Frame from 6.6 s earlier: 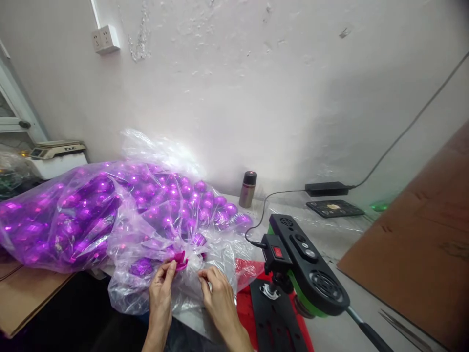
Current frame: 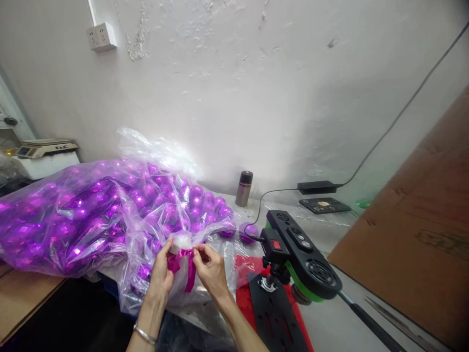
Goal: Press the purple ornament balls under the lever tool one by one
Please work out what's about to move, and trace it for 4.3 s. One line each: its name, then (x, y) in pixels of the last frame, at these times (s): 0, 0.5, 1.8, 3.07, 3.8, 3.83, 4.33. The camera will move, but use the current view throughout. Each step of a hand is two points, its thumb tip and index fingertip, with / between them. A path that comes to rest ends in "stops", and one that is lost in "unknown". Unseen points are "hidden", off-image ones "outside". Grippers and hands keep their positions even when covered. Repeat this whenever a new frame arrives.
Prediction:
pink ribbon: (186, 259) (194, 259) (195, 266) (198, 263) (198, 273) (198, 273) (198, 264)
left hand: (180, 237)/(175, 237) (194, 251)/(187, 232) (199, 238)/(188, 243) (193, 242)/(185, 246) (200, 243)/(192, 252) (200, 242)/(192, 252) (197, 240)/(189, 248)
right hand: (187, 249)/(189, 250) (195, 249)/(197, 251) (199, 262)/(204, 281) (200, 250)/(201, 247) (195, 256)/(200, 256) (194, 257)/(199, 256) (195, 254)/(199, 252)

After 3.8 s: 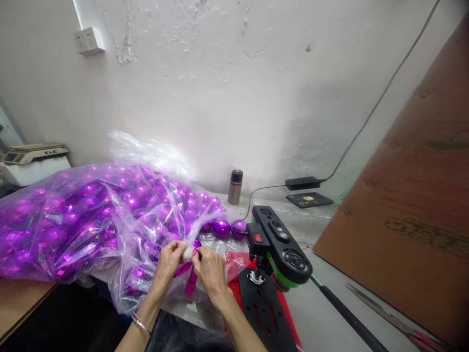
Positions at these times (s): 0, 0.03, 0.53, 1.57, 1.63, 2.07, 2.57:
clear plastic bag of purple ornaments: (110, 223) (110, 223) (114, 223) (119, 224) (120, 224) (119, 224) (116, 226)
pink ribbon: (191, 271) (191, 271) (191, 262) (192, 266) (192, 266) (193, 268) (201, 262)

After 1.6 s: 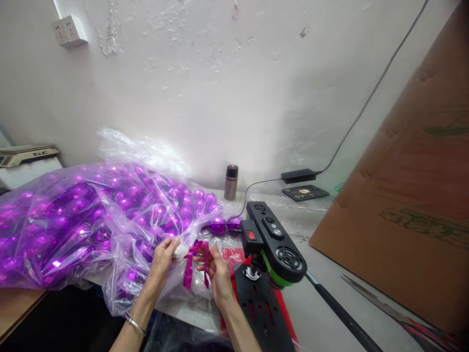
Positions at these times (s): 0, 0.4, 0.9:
pink ribbon: (187, 265) (188, 267) (196, 260)

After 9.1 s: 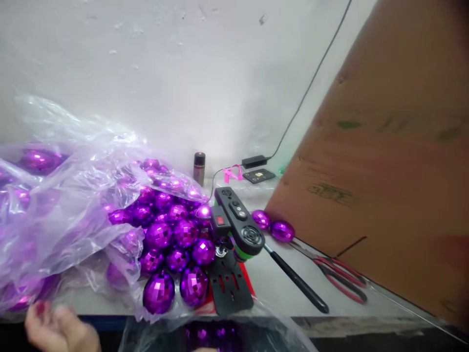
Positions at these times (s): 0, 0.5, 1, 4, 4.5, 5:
purple faceted ornament ball: (282, 232) (282, 232) hidden (311, 228) stops
purple faceted ornament ball: hidden hidden hidden (203, 299) (209, 310) (207, 316)
purple faceted ornament ball: hidden hidden hidden (282, 252) (295, 271) (289, 270)

